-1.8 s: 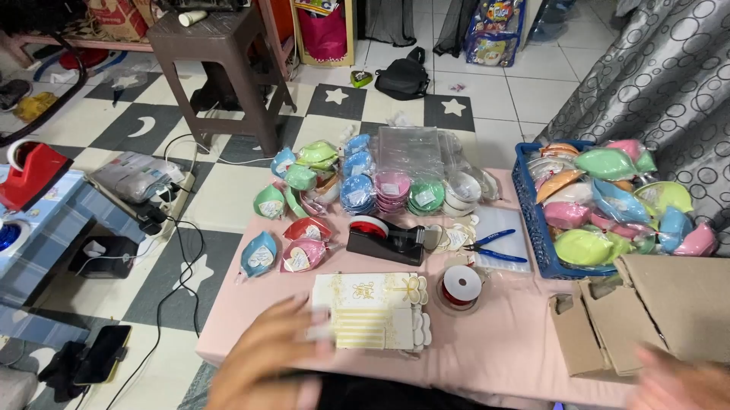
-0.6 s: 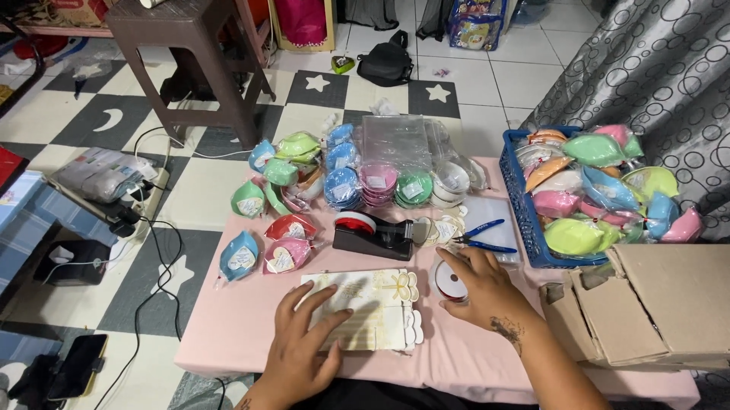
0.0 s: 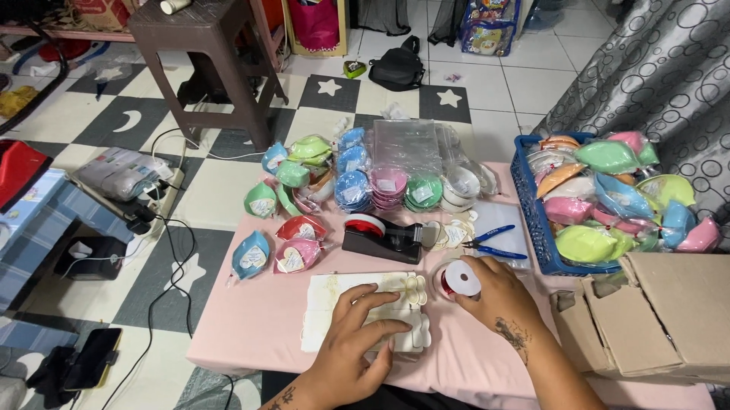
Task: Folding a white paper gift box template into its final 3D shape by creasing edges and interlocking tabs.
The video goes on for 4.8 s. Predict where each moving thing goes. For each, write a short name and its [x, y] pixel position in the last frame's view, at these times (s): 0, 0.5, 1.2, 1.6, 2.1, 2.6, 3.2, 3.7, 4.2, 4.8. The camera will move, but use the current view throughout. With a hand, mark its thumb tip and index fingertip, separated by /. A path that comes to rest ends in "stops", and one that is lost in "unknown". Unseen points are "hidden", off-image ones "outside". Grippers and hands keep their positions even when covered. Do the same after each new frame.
red ribbon spool with white ends: [460, 279] [462, 284] [461, 285] [406, 299] [263, 299] [248, 301] stops
left hand: [389, 342]/[407, 329] [367, 316]/[379, 301] [370, 312]/[384, 294] [405, 301]/[404, 270] [250, 287]/[254, 287] [243, 299]/[229, 279] [371, 366]/[387, 286] [381, 357]/[393, 277] [371, 342]/[370, 272] [359, 319]/[367, 279]
right hand: [455, 297]/[463, 259] [462, 282]/[476, 270] [459, 294]/[478, 273] [412, 310]/[424, 279] [483, 262]/[485, 244] [467, 284]/[471, 251] [457, 281]/[459, 260] [425, 309]/[430, 292] [410, 323]/[421, 289] [409, 320]/[422, 280]

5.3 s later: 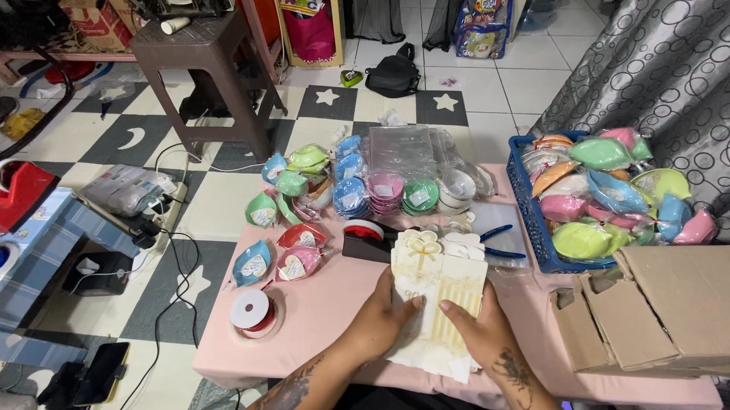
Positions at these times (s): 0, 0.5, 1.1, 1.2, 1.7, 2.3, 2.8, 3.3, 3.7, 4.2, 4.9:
stack of flat white and gold box templates: [437, 301] [494, 249] [488, 230] [480, 236] [501, 233] [492, 251] [482, 256] [490, 251] [480, 252] [478, 257] [482, 258]
left hand: [420, 296]/[409, 264] [424, 318]/[426, 280] [412, 322]/[427, 315] [410, 321]/[425, 310] [412, 321]/[426, 312] [411, 318]/[423, 314] [414, 326]/[431, 318] [469, 327]/[475, 315] [469, 317]/[475, 301] [475, 311]/[478, 299] [443, 318]/[460, 298]
right hand: [442, 300]/[476, 270] [504, 246]/[518, 227] [501, 228]/[521, 205] [491, 237]/[513, 211] [514, 240]/[540, 216] [504, 241]/[515, 218] [491, 246]/[498, 220] [493, 240]/[483, 205] [488, 240]/[484, 208] [486, 255]/[499, 224] [516, 241]/[515, 230]

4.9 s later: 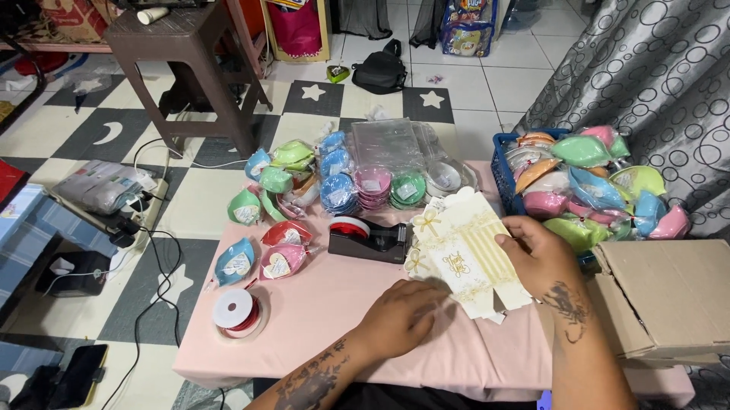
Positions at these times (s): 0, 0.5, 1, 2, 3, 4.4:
white and gold paper gift box: [470, 256] [380, 291] [382, 307] [373, 299] [375, 303] [384, 296]
left hand: [430, 314]/[446, 294] [361, 298]/[366, 252] [383, 355]/[377, 289] [400, 339]/[375, 281] [401, 342]/[395, 305] [374, 321]/[378, 268]
right hand: [500, 237]/[500, 226] [392, 285]/[396, 260] [427, 289]/[409, 283] [406, 310]/[398, 299] [416, 306]/[411, 272] [429, 290]/[419, 276]

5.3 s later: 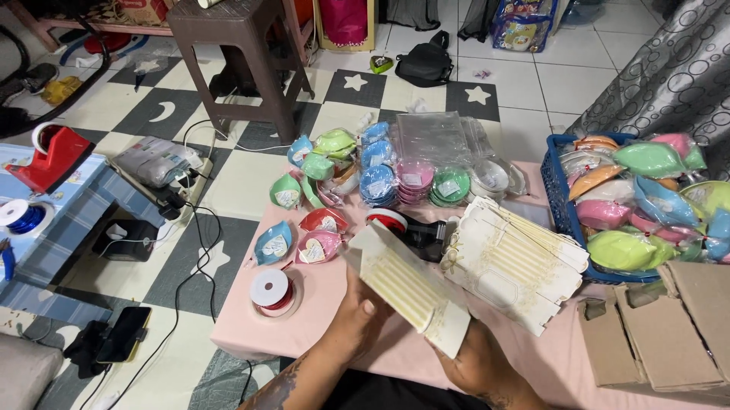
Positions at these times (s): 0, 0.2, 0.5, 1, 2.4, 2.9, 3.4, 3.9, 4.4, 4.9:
white and gold paper gift box: [407, 287] [394, 296] [393, 278] [389, 267] [412, 289] [391, 277] [398, 270] [426, 305] [420, 282] [416, 291]
left hand: [374, 306]/[363, 236] [373, 302]/[397, 246] [375, 279]/[356, 245] [383, 268]/[358, 240] [359, 244]/[410, 263] [381, 274]/[325, 222] [402, 278]/[372, 231] [422, 331]/[411, 270] [418, 299]/[406, 259] [406, 269]/[407, 270]
right hand: [428, 339]/[427, 310] [406, 353]/[409, 309] [418, 352]/[413, 312] [418, 310]/[421, 283] [442, 283]/[429, 283] [428, 315]/[418, 264] [413, 313]/[419, 269] [423, 321]/[427, 270] [421, 310]/[426, 291] [420, 301]/[421, 281]

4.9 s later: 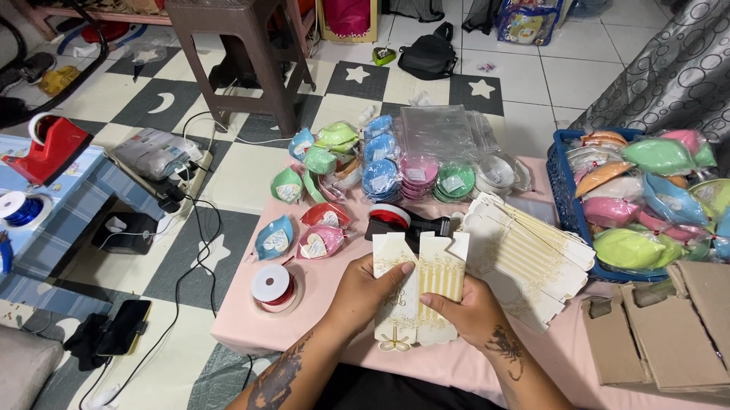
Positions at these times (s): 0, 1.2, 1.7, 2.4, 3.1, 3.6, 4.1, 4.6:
white and gold paper gift box: [419, 288] [417, 260] [412, 258] [421, 274] [422, 279] [425, 276] stops
left hand: [410, 265]/[410, 266] [412, 284]/[405, 265] [391, 268]/[399, 259] [411, 305]/[394, 255] [417, 309]/[408, 276] [414, 303]/[411, 265] [428, 291]/[405, 258] [428, 290]/[411, 261]
right hand: [423, 298]/[424, 278] [426, 277]/[429, 258] [431, 285]/[437, 251] [422, 308]/[450, 246] [428, 309]/[444, 263] [439, 301]/[469, 263] [435, 291]/[434, 278] [432, 289]/[436, 265]

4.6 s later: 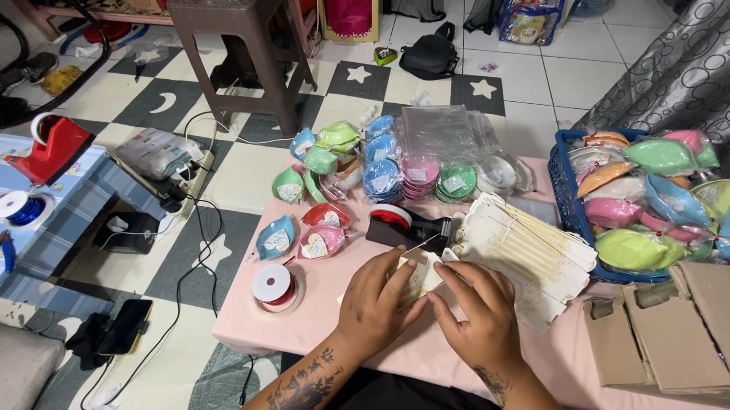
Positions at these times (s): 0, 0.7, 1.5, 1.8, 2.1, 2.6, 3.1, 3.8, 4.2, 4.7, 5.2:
white and gold paper gift box: [422, 273] [425, 271] [412, 284] [410, 282] [416, 281] [416, 286] [425, 290] [425, 296] [427, 297] [419, 288] [432, 297]
left hand: [429, 291]/[413, 262] [433, 293]/[422, 268] [402, 302]/[407, 288] [403, 308]/[406, 310] [408, 310]/[411, 294] [410, 315]/[414, 293] [416, 312]/[425, 300] [423, 331]/[411, 293] [425, 347]/[420, 291] [428, 321]/[420, 250] [428, 329]/[421, 266]
right hand: [433, 290]/[437, 266] [432, 292]/[427, 274] [434, 304]/[437, 272] [431, 313]/[424, 291] [436, 313]/[430, 289] [437, 317]/[428, 296] [442, 317]/[436, 298] [442, 323]/[438, 296] [453, 315]/[442, 294] [452, 316]/[458, 285] [452, 307]/[450, 280]

